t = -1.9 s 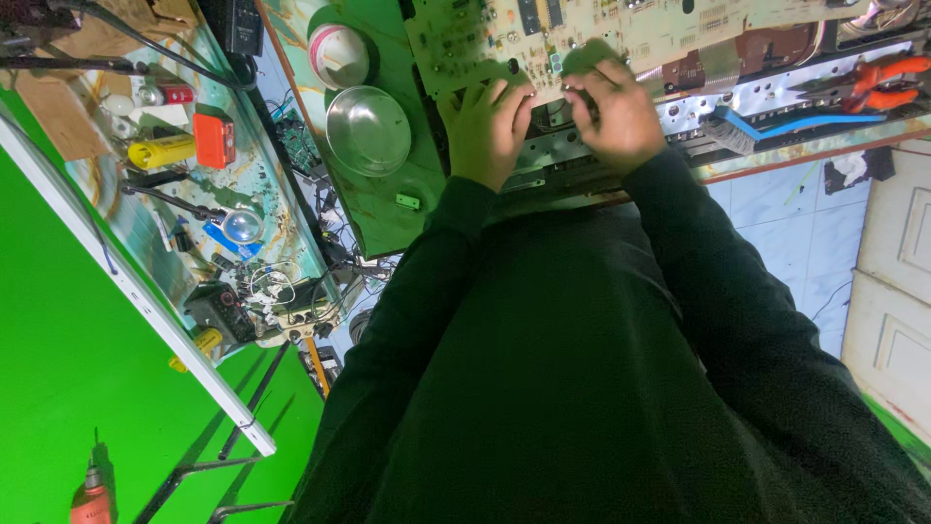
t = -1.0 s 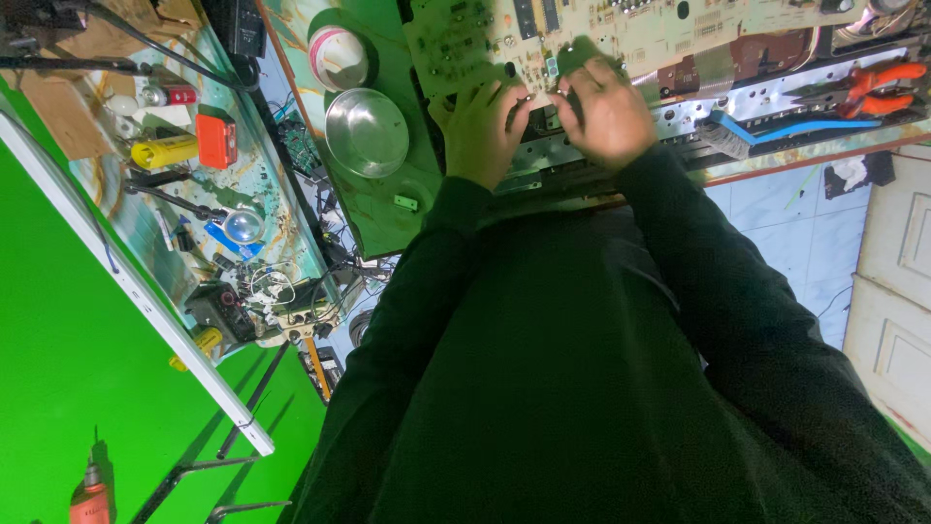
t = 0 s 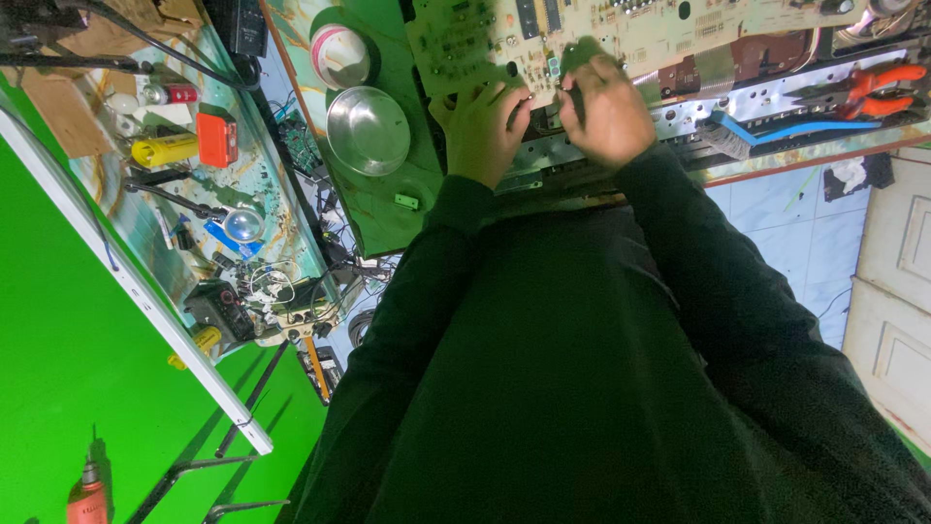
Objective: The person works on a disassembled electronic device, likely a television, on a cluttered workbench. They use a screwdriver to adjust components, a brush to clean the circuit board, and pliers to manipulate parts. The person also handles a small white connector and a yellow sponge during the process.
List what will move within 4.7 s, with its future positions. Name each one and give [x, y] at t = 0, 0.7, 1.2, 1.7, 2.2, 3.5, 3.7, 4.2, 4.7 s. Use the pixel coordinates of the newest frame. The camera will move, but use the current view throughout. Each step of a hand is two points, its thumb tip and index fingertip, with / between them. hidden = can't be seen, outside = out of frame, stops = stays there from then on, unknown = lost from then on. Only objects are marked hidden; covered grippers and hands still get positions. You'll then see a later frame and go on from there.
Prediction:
blue cleaning brush: [778, 132] [778, 132] [778, 132] [778, 132] [778, 132] [784, 142] [809, 116] [808, 54] [760, 70]
small white connector with thin wires: [543, 99] [499, 105] [479, 135] [511, 122] hidden hidden hidden hidden hidden
left hand: [527, 105]/[522, 93] [498, 115]/[493, 105] [484, 143]/[476, 156] [511, 153]/[503, 137] [587, 158]/[572, 168] [728, 134]/[722, 103] [715, 114]/[716, 74] [644, 84]/[648, 76] [642, 75]/[672, 68]
right hand: [569, 95]/[578, 81] [571, 98]/[580, 101] [549, 130]/[547, 135] [578, 147]/[578, 125] [683, 138]/[685, 122] [779, 161]/[772, 118] [803, 125]/[797, 78] [801, 70]/[790, 35] [741, 82]/[723, 49]

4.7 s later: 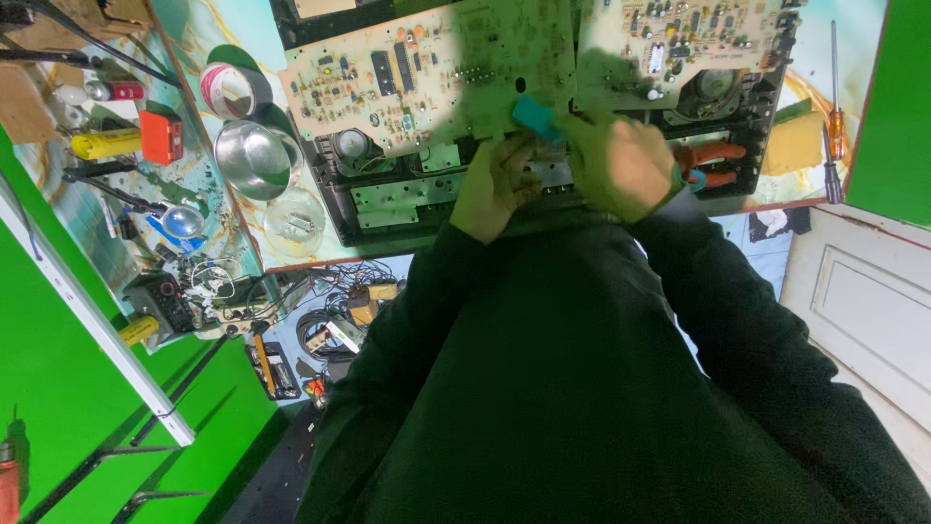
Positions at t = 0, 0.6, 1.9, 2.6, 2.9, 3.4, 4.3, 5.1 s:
blue cleaning brush: [589, 143] [567, 148] [567, 132] [485, 128] [483, 147] [492, 185] [524, 185] [595, 85]
left hand: [496, 137]/[531, 131] [433, 158]/[437, 168] [443, 142]/[448, 150] [443, 146]/[451, 149] [436, 152]/[444, 155] [415, 160]/[430, 161] [409, 165]/[423, 164] [439, 143]/[446, 137]
right hand: [576, 151]/[559, 121] [554, 158]/[536, 127] [545, 148]/[533, 114] [487, 128]/[478, 106] [488, 160]/[464, 127] [496, 190]/[471, 160] [529, 190]/[503, 163] [582, 91]/[551, 69]

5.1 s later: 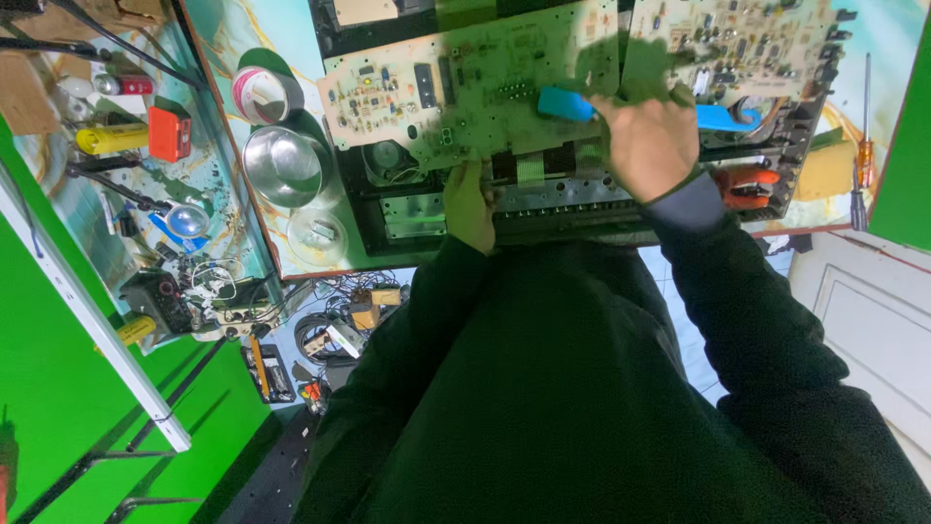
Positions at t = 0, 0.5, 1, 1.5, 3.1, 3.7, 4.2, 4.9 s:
blue cleaning brush: [640, 114] [648, 34] [595, 48] [602, 15] outside [615, 101] [686, 189] [797, 188]
left hand: [472, 160]/[479, 154] [470, 156]/[480, 157] [474, 156]/[481, 154] [472, 155]/[484, 158] [489, 89]/[444, 12] [505, 85]/[488, 23] [594, 158]/[597, 139] [764, 199]/[769, 158]
right hand: [626, 118]/[596, 94] [619, 46]/[605, 37] [589, 37]/[581, 20] [548, 39]/[544, 11] outside [587, 97]/[583, 90] [637, 196]/[654, 133] [795, 198]/[776, 166]

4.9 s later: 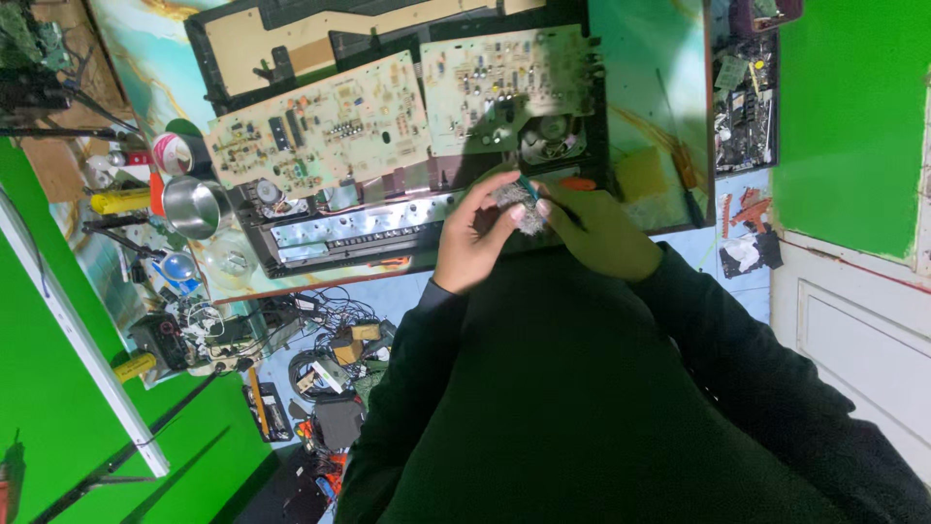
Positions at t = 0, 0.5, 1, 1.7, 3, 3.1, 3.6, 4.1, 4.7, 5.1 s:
blue cleaning brush: [550, 201] [628, 161] [618, 146] [623, 139] [420, 295] [409, 302] [383, 316] [418, 345] [536, 278] [654, 175]
left hand: [519, 213]/[516, 177] [563, 161]/[562, 138] [576, 133]/[571, 128] [565, 135]/[567, 127] [375, 310]/[354, 287] [364, 323]/[330, 297] [387, 342]/[382, 316] [400, 367]/[401, 347] [504, 311]/[497, 299] [626, 219]/[627, 199]
right hand: [546, 210]/[538, 183] [616, 165]/[620, 133] [613, 146]/[619, 121] [610, 147]/[627, 118] [451, 320]/[452, 301] [444, 333]/[442, 314] [413, 359]/[413, 345] [429, 349]/[441, 310] [567, 264]/[582, 245] [679, 176]/[716, 110]

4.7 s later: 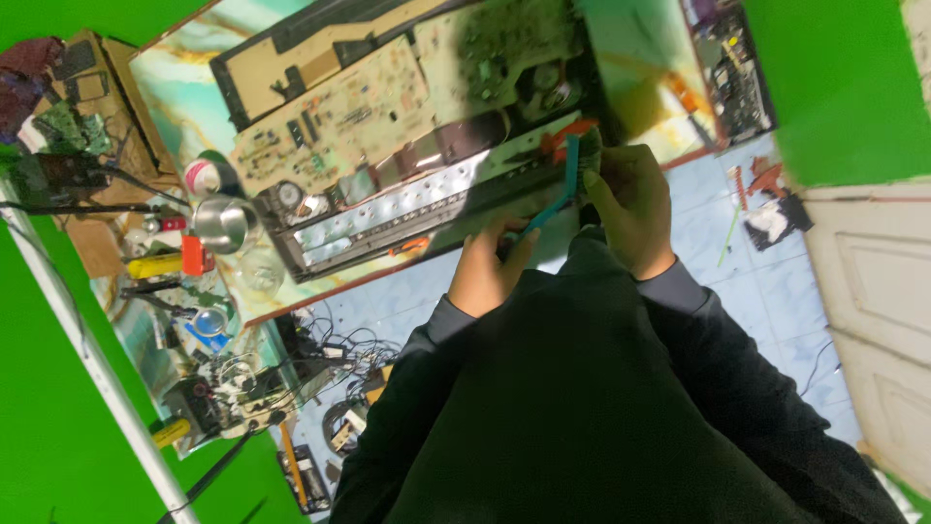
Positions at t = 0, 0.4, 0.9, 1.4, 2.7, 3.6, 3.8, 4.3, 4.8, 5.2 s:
blue cleaning brush: [560, 201] [660, 78] [643, 5] [602, 15] [530, 56] stops
left hand: [533, 238]/[524, 225] [639, 121]/[637, 99] [634, 57]/[626, 44] [607, 70]/[601, 63] [332, 320]/[342, 331] [305, 247]/[313, 237] [350, 221]/[349, 204] [345, 198]/[348, 194] [390, 201]/[388, 187] [403, 193]/[403, 184]
right hand: [589, 176]/[601, 152] [683, 71]/[706, 2] outside [615, 4]/outside [420, 245]/[421, 252] [370, 219]/[377, 201] [363, 219]/[371, 199] [357, 205]/[361, 200] [415, 190]/[421, 180] [413, 188]/[414, 181]

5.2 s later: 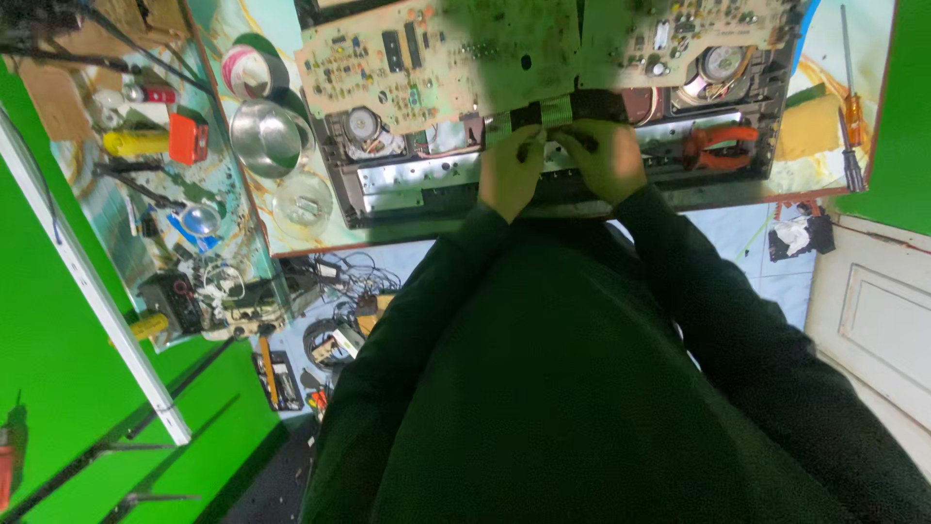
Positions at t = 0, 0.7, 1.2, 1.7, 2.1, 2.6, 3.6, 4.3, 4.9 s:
small white connector with thin wires: hidden [362, 137] [370, 140] [368, 134] [367, 135] [395, 149] [367, 150] [361, 155] [362, 140]
left hand: [543, 142]/[539, 130] [370, 168]/[361, 143] [367, 146]/[365, 136] [367, 139]/[366, 134] [373, 147]/[364, 136] [384, 163]/[387, 145] [365, 160]/[358, 145] [353, 158]/[353, 148] [364, 165]/[366, 166]
right hand: [561, 140]/[559, 130] [440, 177]/[444, 163] [413, 145]/[409, 141] [409, 146]/[411, 142] [402, 139]/[405, 137] [420, 154]/[424, 149] [379, 166]/[384, 153] [368, 157]/[366, 156] [409, 161]/[410, 173]

